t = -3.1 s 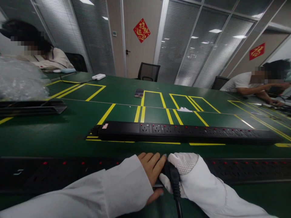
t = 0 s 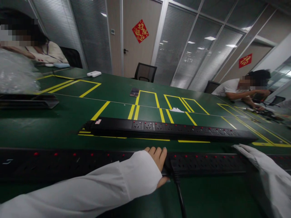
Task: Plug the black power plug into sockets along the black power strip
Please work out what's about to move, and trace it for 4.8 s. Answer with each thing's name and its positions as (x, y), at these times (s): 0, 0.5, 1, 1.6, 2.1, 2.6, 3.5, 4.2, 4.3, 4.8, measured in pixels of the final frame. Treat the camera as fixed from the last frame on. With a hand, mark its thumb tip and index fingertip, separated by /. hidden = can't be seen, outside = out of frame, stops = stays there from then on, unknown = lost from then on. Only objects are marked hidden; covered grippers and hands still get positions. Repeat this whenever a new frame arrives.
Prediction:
black power plug with cord: (173, 166) (173, 166) (173, 166) (140, 166) (138, 165) (140, 163) (144, 164) (145, 162) stops
long black power strip: (167, 165) (168, 164) (143, 163) (127, 164) stops
left hand: (169, 178)/(166, 148) (166, 176)/(165, 149) (132, 173)/(142, 147) (135, 169)/(138, 147) (122, 176)/(138, 148) (126, 174)/(137, 149) (125, 177)/(138, 148) (124, 176)/(137, 146) (123, 176)/(137, 145) (126, 176)/(137, 148)

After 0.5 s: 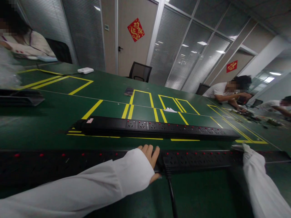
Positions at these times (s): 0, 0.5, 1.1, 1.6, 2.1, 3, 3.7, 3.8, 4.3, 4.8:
black power plug with cord: (163, 162) (163, 162) (132, 165) (131, 163) (133, 162) (137, 163) (138, 161) (137, 161) (138, 161) (136, 163)
long black power strip: (160, 162) (136, 162) (120, 162) stops
left hand: (158, 173)/(158, 147) (125, 172)/(135, 146) (128, 167)/(131, 146) (114, 175)/(131, 147) (118, 173)/(130, 148) (117, 176)/(131, 147) (116, 176)/(130, 146) (115, 175)/(130, 145) (118, 175)/(130, 147) (125, 166)/(130, 147)

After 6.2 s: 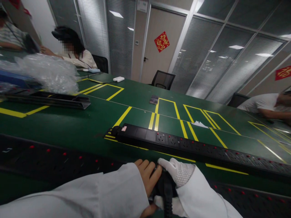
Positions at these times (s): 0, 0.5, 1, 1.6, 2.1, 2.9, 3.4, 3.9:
right hand: (162, 193)/(160, 159) (167, 171)/(160, 160) (158, 176)/(164, 167) (158, 194)/(160, 160) (165, 173)/(160, 160) (166, 171)/(162, 161) (166, 168)/(164, 166) (165, 169)/(162, 164)

